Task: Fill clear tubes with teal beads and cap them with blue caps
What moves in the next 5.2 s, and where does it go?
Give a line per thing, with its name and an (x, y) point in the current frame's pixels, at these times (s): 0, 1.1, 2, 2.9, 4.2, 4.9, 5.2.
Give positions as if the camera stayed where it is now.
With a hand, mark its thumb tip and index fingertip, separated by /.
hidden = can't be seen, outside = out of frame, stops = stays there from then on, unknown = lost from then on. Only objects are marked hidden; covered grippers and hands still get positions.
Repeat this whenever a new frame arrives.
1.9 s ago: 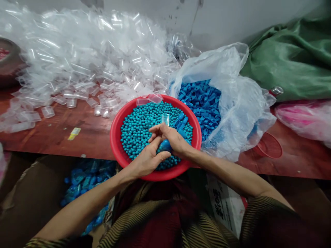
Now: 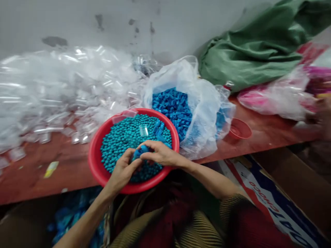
clear tube of teal beads: (138, 157) (139, 158) (135, 157) (139, 158) (142, 156) (146, 158) (143, 157)
blue cap: (142, 150) (150, 145) (146, 144) (146, 148) (152, 142) (151, 146) (147, 147)
left hand: (142, 158)/(140, 158) (142, 158)/(139, 141) (134, 150)/(138, 144) (143, 158)/(137, 144) (143, 153)/(140, 148) (149, 155)/(146, 144) (148, 157)/(144, 148)
right hand: (139, 157)/(138, 155) (138, 167)/(136, 140) (138, 164)/(137, 132) (141, 171)/(136, 148) (145, 157)/(140, 140) (145, 167)/(141, 144) (146, 163)/(139, 145)

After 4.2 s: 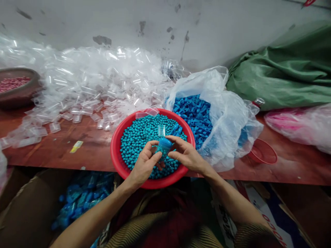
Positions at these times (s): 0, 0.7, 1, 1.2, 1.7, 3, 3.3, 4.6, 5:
clear tube of teal beads: (162, 154) (165, 157) (161, 155) (163, 157) (164, 156) (163, 150) (160, 148) (147, 149) (151, 149)
blue cap: (165, 143) (164, 147) (160, 147) (164, 150) (167, 150) (282, 141) (259, 151) stops
left hand: (165, 152)/(160, 146) (169, 154)/(167, 143) (166, 156)/(163, 147) (167, 158)/(166, 152) (167, 159)/(166, 154) (170, 148)/(163, 142) (167, 147)/(159, 141) (151, 148)/(149, 144) (155, 149)/(153, 145)
right hand: (165, 155)/(163, 138) (162, 165)/(163, 142) (164, 162)/(160, 143) (167, 153)/(161, 148) (167, 155)/(164, 148) (294, 135)/(296, 130) unknown

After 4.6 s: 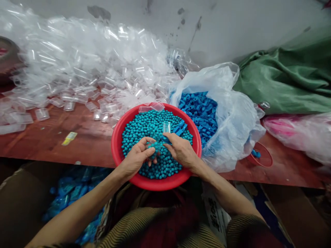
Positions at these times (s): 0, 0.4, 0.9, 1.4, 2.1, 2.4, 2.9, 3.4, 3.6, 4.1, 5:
clear tube of teal beads: (154, 149) (158, 149) (160, 152) (160, 150) (159, 150) (162, 150) (166, 153) (166, 156) (165, 152) (157, 148) hidden
blue cap: (166, 140) (165, 141) (165, 148) (164, 145) (163, 145) (166, 146) (167, 145) (166, 144) (168, 144) (159, 141) hidden
left hand: (159, 149)/(155, 143) (164, 150)/(160, 144) (166, 154)/(164, 141) (164, 151)/(164, 139) (164, 150)/(162, 142) (167, 151)/(164, 140) (171, 152)/(169, 139) (172, 146)/(168, 140) (171, 147)/(168, 138) (163, 146)/(161, 139) (152, 141)/(151, 136)
right hand: (164, 146)/(160, 137) (167, 148)/(160, 138) (169, 150)/(164, 149) (169, 148)/(163, 148) (170, 151)/(164, 143) (170, 147)/(166, 134) (158, 163)/(166, 135) (156, 162)/(163, 134) (161, 168)/(168, 130) (162, 162)/(165, 134) (159, 141)/(157, 136)

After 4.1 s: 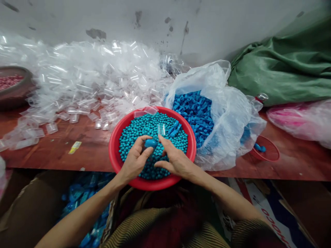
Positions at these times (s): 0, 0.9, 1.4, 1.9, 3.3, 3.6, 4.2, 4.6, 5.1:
clear tube of teal beads: hidden (148, 141) (153, 141) (158, 145) (155, 146) (156, 146) (156, 146) (154, 147) (157, 148)
left hand: (155, 147)/(154, 140) (147, 143)/(147, 138) (154, 143)/(152, 142) (160, 144)/(158, 146) (159, 148)/(158, 140) (159, 147)/(158, 137) (159, 148)/(159, 135) (159, 144)/(158, 138) (161, 146)/(160, 139)
right hand: (156, 162)/(157, 135) (155, 142)/(152, 138) (162, 143)/(158, 142) (165, 146)/(162, 146) (163, 141)/(157, 140) (165, 140)/(160, 137) (163, 142)/(162, 143) (159, 145)/(158, 148) (166, 137)/(166, 132)

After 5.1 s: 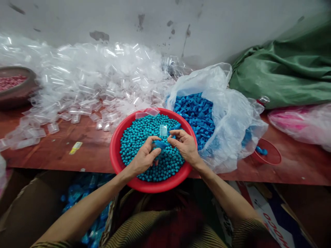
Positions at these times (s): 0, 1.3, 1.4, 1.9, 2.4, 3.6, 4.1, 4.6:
clear tube of teal beads: (158, 149) (159, 153) (158, 153) (119, 149) (112, 146) (104, 150) stops
blue cap: (160, 144) (159, 142) (158, 143) (120, 142) hidden (104, 143) stops
blue cap: hidden hidden hidden (176, 128) (177, 126) (165, 136) (162, 137) (160, 137)
left hand: (163, 148)/(161, 141) (162, 147)/(160, 137) (161, 148)/(160, 138) (123, 146)/(122, 138) (119, 137)/(118, 132) (155, 140)/(153, 137) stops
right hand: (167, 139)/(167, 133) (156, 167)/(161, 133) (154, 167)/(159, 135) (152, 160)/(151, 146) (178, 130)/(174, 128) (165, 139)/(163, 135) (164, 139)/(163, 137) (160, 140)/(158, 137)

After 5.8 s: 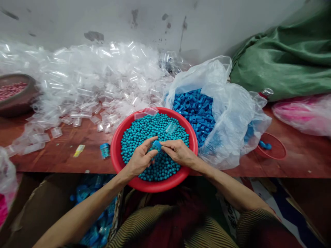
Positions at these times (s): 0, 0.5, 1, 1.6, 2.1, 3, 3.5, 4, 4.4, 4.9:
clear tube of teal beads: (155, 148) (155, 148) (155, 148) (158, 158) (102, 144) (109, 138) stops
blue cap: (157, 144) (157, 143) (156, 141) (156, 147) (103, 139) (106, 138) stops
clear tube of teal beads: hidden hidden hidden hidden hidden (155, 137) (154, 144) (154, 144) (152, 145) (155, 141)
blue cap: hidden hidden hidden hidden hidden hidden hidden (208, 118) (170, 141) (163, 135)
left hand: (159, 150)/(158, 138) (158, 147)/(156, 141) (159, 147)/(157, 134) (161, 149)/(161, 146) (106, 140)/(103, 135) (157, 138)/(157, 136) (159, 141)/(155, 142) (159, 141)/(157, 138) (157, 141)/(155, 138) (159, 143)/(159, 137)
right hand: (162, 147)/(159, 154) (163, 146)/(158, 142) (150, 166)/(152, 133) (150, 166)/(153, 140) (162, 145)/(160, 137) (160, 135)/(156, 130) (194, 122)/(200, 120) (204, 111)/(204, 112) (174, 141)/(171, 136) (160, 141)/(159, 130)

